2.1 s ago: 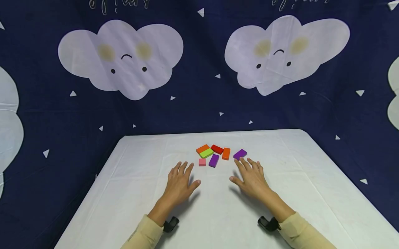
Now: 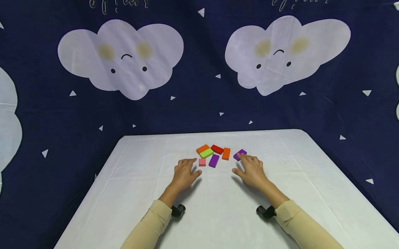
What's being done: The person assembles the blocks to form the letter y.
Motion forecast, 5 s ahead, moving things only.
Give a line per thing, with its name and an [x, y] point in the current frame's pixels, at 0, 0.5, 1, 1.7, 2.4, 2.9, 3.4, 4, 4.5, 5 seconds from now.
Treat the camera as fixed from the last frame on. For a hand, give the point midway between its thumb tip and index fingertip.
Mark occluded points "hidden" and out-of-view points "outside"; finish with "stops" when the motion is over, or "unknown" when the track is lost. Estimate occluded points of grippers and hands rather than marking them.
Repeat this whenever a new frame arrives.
right hand: [236, 162] [236, 160] [238, 159] [240, 156] [241, 150] [241, 151] [242, 151] stops

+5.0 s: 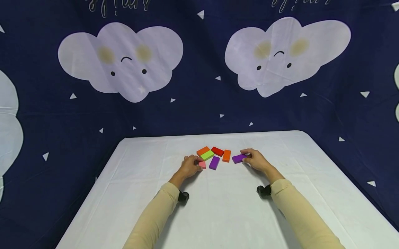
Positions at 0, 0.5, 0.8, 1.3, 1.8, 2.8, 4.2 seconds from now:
small pink block: [202, 165] [202, 165] [202, 165] [202, 165] [202, 167] [207, 178] [217, 190]
purple rectangular block: [239, 158] [239, 158] [239, 159] [240, 159] [242, 160] [238, 167] [234, 178]
left hand: [203, 166] [203, 166] [203, 166] [203, 166] [203, 167] [208, 178] [218, 191]
right hand: [243, 156] [243, 157] [243, 158] [244, 158] [246, 159] [242, 165] [237, 175]

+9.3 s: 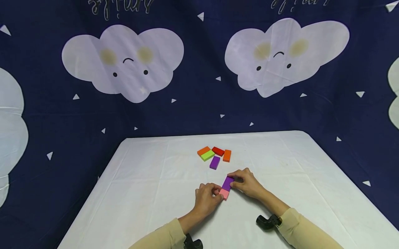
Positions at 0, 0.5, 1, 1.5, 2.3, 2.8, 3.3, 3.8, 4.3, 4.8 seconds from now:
left hand: [222, 193] [222, 193] [221, 190] [224, 184] [229, 188] stops
right hand: [230, 180] [230, 180] [230, 178] [232, 168] [231, 162] [231, 158] [231, 152] stops

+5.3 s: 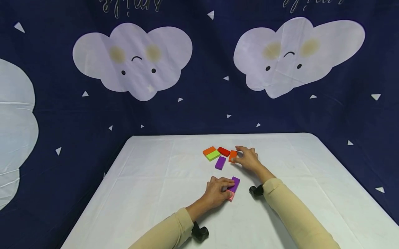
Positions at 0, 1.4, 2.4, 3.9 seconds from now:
orange rectangular block: [233, 156] [237, 157] [240, 166] [241, 171]
right hand: [235, 153] [239, 155] [243, 165] [244, 167]

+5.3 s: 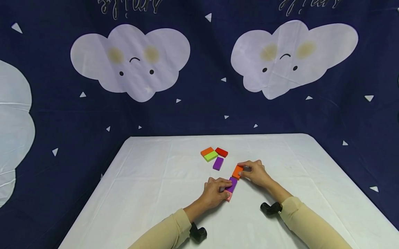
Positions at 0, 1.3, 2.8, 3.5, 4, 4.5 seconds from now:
left hand: [232, 189] [232, 190] [229, 186] [217, 176] [212, 173] [209, 170]
right hand: [240, 170] [239, 171] [238, 170] [234, 176] [233, 180] [233, 181]

